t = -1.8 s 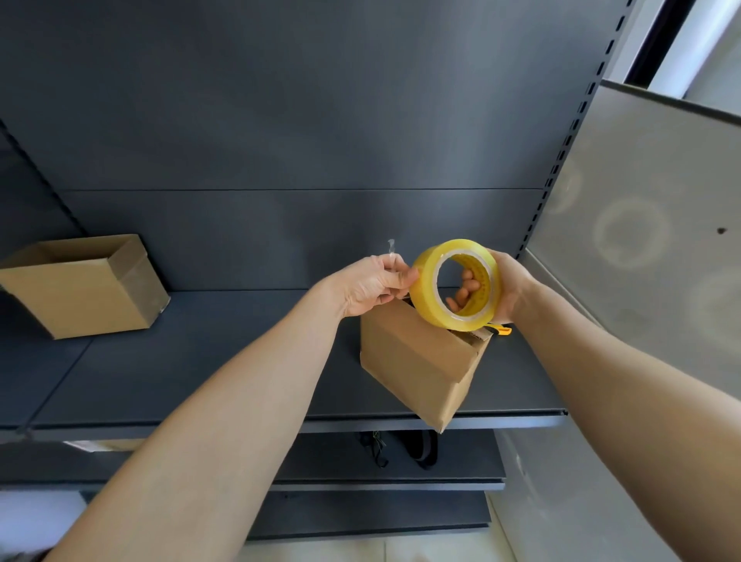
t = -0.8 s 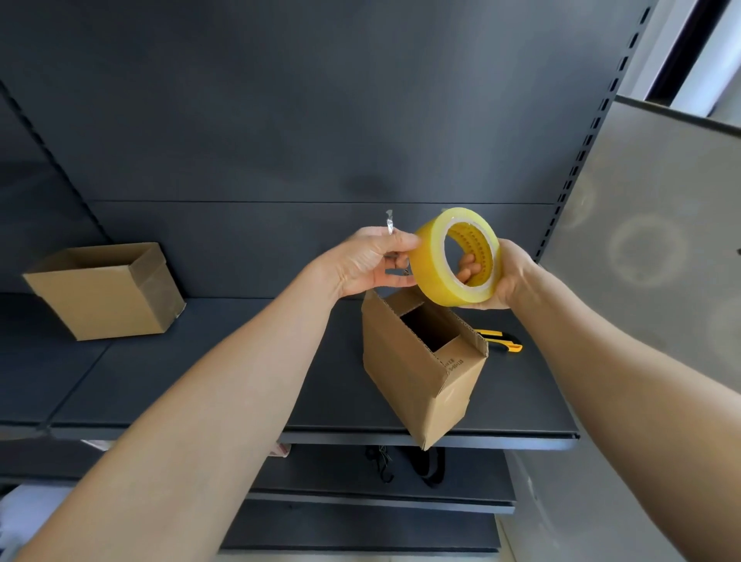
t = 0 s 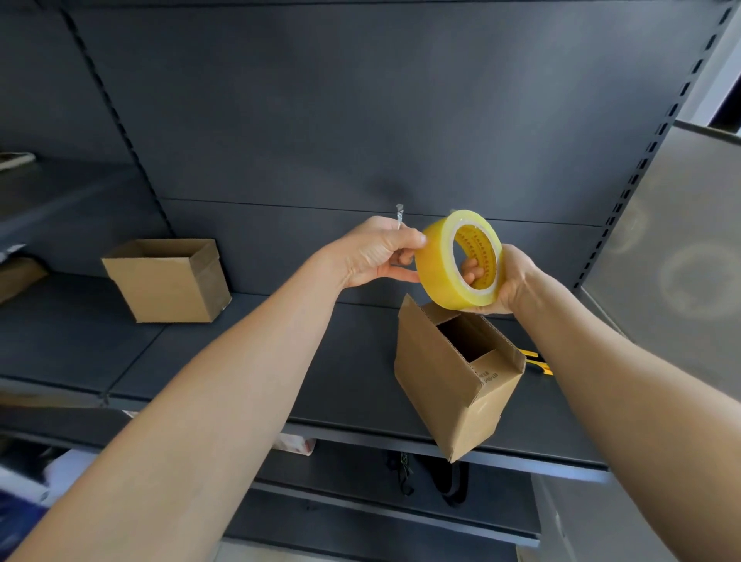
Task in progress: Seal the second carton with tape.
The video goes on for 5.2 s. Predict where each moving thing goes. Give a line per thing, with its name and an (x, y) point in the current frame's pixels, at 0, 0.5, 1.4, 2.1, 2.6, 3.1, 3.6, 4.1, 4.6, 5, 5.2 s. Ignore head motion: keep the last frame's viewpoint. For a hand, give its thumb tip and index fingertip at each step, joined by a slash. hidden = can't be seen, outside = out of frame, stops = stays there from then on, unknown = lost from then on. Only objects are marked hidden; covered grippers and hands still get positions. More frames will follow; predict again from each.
yellowish roll of clear packing tape: (460, 261) (435, 266) (418, 266) (419, 260) (423, 267) (437, 271) (444, 276) (448, 278) (451, 278) stops
left hand: (427, 245)/(423, 249) (402, 256)/(398, 258) (384, 261)/(380, 260) (388, 254)/(389, 258) (391, 257)/(391, 261) (391, 269)/(397, 266) (391, 276)/(395, 279) (399, 276)/(395, 279) (402, 278)/(402, 281) (401, 273)/(400, 274) (405, 271)/(402, 271)
right hand: (475, 251)/(474, 258) (448, 255)/(449, 263) (432, 258)/(433, 266) (436, 254)/(438, 261) (437, 258)/(440, 266) (458, 259)/(462, 266) (468, 247)/(466, 266) (471, 256)/(471, 272) (475, 245)/(474, 266) (477, 248)/(476, 267) (480, 259)/(480, 268)

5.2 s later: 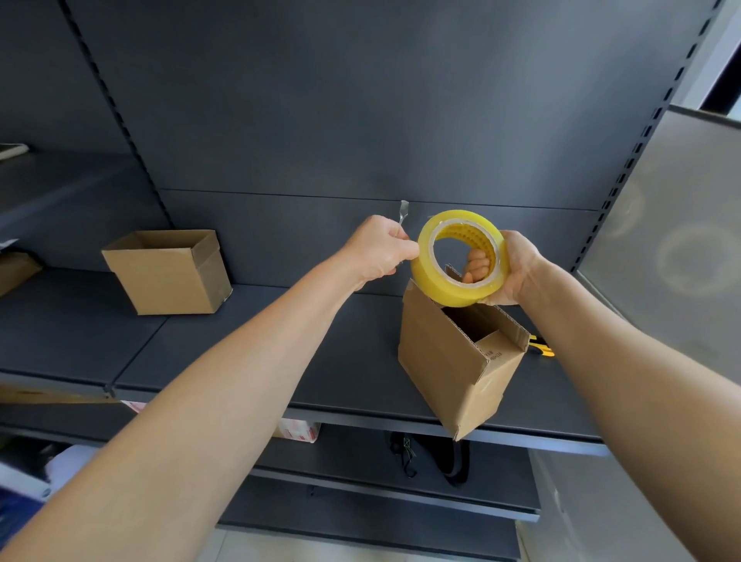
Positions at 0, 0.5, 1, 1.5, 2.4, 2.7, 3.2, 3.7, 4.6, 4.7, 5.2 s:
yellowish roll of clear packing tape: (460, 258) (462, 255) (459, 254) (455, 250) (439, 257) (438, 259) (437, 270) (430, 274) (425, 263) (423, 266) (420, 245)
left hand: (412, 254)/(409, 254) (423, 247)/(419, 254) (400, 258)/(407, 252) (404, 255)/(405, 253) (397, 243)/(406, 232) (396, 236)/(402, 243) (400, 252)/(400, 258) (391, 254)/(388, 261) (395, 244)/(393, 249) (391, 243)/(390, 252) (378, 228)/(385, 216)
right hand: (482, 242)/(484, 250) (482, 242)/(486, 249) (484, 232)/(483, 246) (490, 215)/(458, 240) (450, 259)/(424, 244) (454, 262)/(425, 246) (450, 267)/(423, 257) (450, 261)/(423, 261) (428, 255)/(415, 250) (428, 253)/(415, 250) (426, 236)/(414, 229)

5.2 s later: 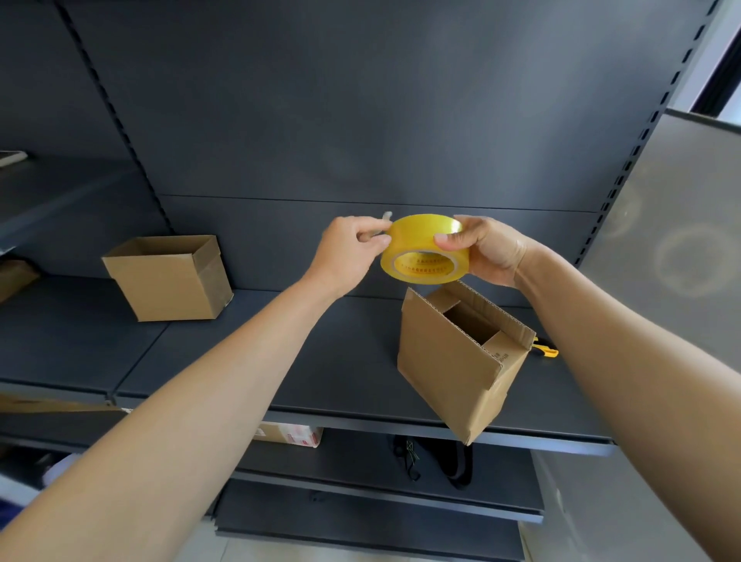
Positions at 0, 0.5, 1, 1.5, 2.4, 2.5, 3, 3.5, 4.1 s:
yellowish roll of clear packing tape: (425, 249) (423, 260) (413, 255) (399, 245) (401, 252) (401, 253) (404, 255) (410, 253) (404, 260)
left hand: (383, 233)/(390, 221) (378, 244)/(380, 255) (388, 231)/(377, 246) (396, 230)/(390, 232) (397, 235)/(392, 238) (397, 237)/(391, 239) (391, 240)/(389, 237) (405, 239)/(400, 242) (392, 248)/(390, 246)
right hand: (431, 241)/(418, 234) (427, 260)/(415, 247) (419, 257)/(416, 242) (390, 268)/(398, 254) (392, 276)/(399, 258) (392, 276)/(399, 259) (392, 274)/(396, 256) (399, 276)/(406, 259) (389, 279)/(396, 261)

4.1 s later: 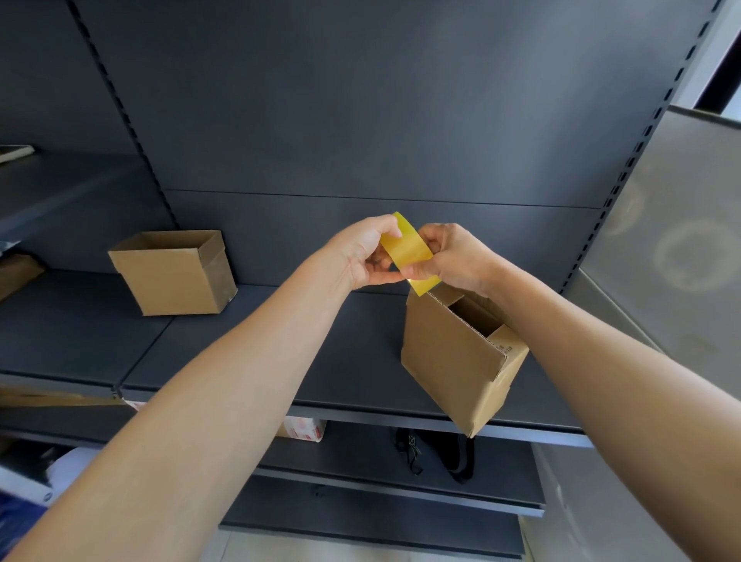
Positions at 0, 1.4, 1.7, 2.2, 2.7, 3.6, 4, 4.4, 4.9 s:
yellowish roll of clear packing tape: (410, 253) (419, 258) (427, 254) (439, 247) (445, 251) stops
left hand: (398, 241)/(396, 240) (407, 245)/(406, 242) (419, 243)/(414, 242) (432, 237)/(431, 237) (433, 243)/(430, 237) (446, 244)/(442, 238) (450, 241)/(441, 239) (443, 243)/(437, 238) (452, 243)/(442, 239)
right hand: (396, 271)/(402, 254) (406, 273)/(410, 258) (413, 270)/(420, 257) (425, 263)/(432, 249) (432, 264)/(435, 250) (438, 266)/(442, 251) (436, 267)/(441, 251) (433, 265)/(439, 252) (427, 268)/(439, 256)

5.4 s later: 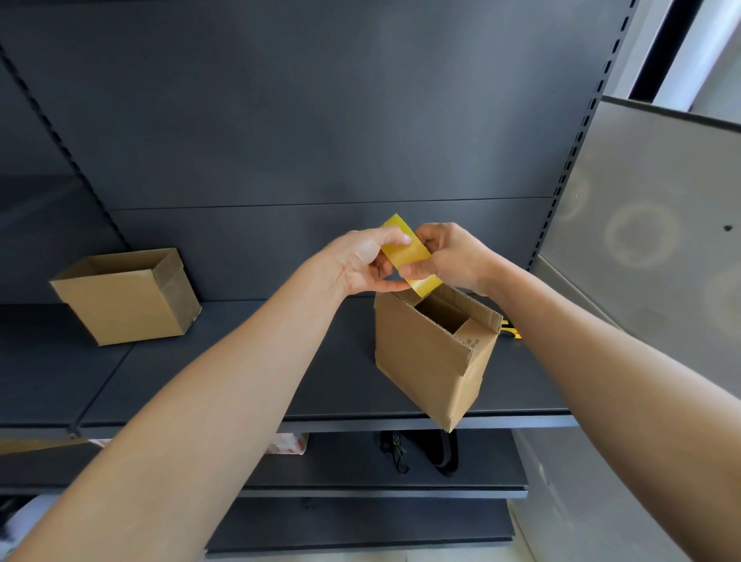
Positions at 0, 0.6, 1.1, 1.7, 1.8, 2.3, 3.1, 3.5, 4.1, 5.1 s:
yellowish roll of clear packing tape: (411, 255) (419, 252) (424, 253) (426, 252) (426, 253) (438, 252) (448, 279) (448, 284) (446, 273) (454, 271)
left hand: (412, 245)/(405, 244) (417, 241)/(407, 240) (420, 248)/(415, 240) (424, 244)/(416, 239) (423, 247)/(416, 239) (396, 253)/(389, 237) (419, 242)/(417, 250) (418, 255)/(414, 257) (420, 242)/(412, 252) (430, 244)/(428, 235)
right hand: (395, 271)/(402, 255) (405, 265)/(409, 254) (411, 268)/(417, 257) (411, 265)/(417, 254) (411, 265)/(416, 255) (423, 255)/(430, 253) (436, 262)/(437, 266) (440, 263)/(437, 264) (434, 249)/(430, 246) (436, 245)/(433, 241)

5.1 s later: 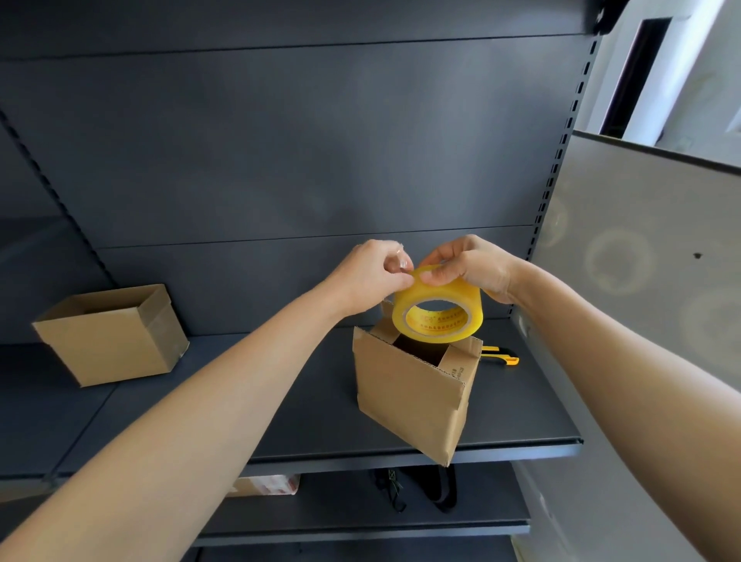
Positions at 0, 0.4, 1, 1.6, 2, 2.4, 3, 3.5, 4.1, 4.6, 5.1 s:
yellowish roll of clear packing tape: (438, 305) (434, 317) (432, 304) (436, 306) (448, 295) (452, 303) (444, 306) (446, 284) (432, 276) (460, 291) (464, 284)
left hand: (412, 279)/(410, 270) (406, 285)/(404, 292) (412, 281)/(407, 285) (417, 271)/(412, 279) (425, 267)/(426, 256) (425, 273)/(424, 283) (429, 257)/(420, 269) (391, 213)/(394, 222) (391, 175)/(381, 172) (417, 274)/(388, 237) (435, 263)/(407, 267)
right hand: (418, 280)/(416, 275) (431, 288)/(413, 287) (432, 279)/(415, 273) (436, 277)/(421, 274) (447, 267)/(433, 262) (443, 279)/(430, 274) (435, 251)/(426, 260) (452, 241)/(454, 255) (448, 246)/(433, 261) (472, 277)/(464, 283) (479, 261)/(456, 263)

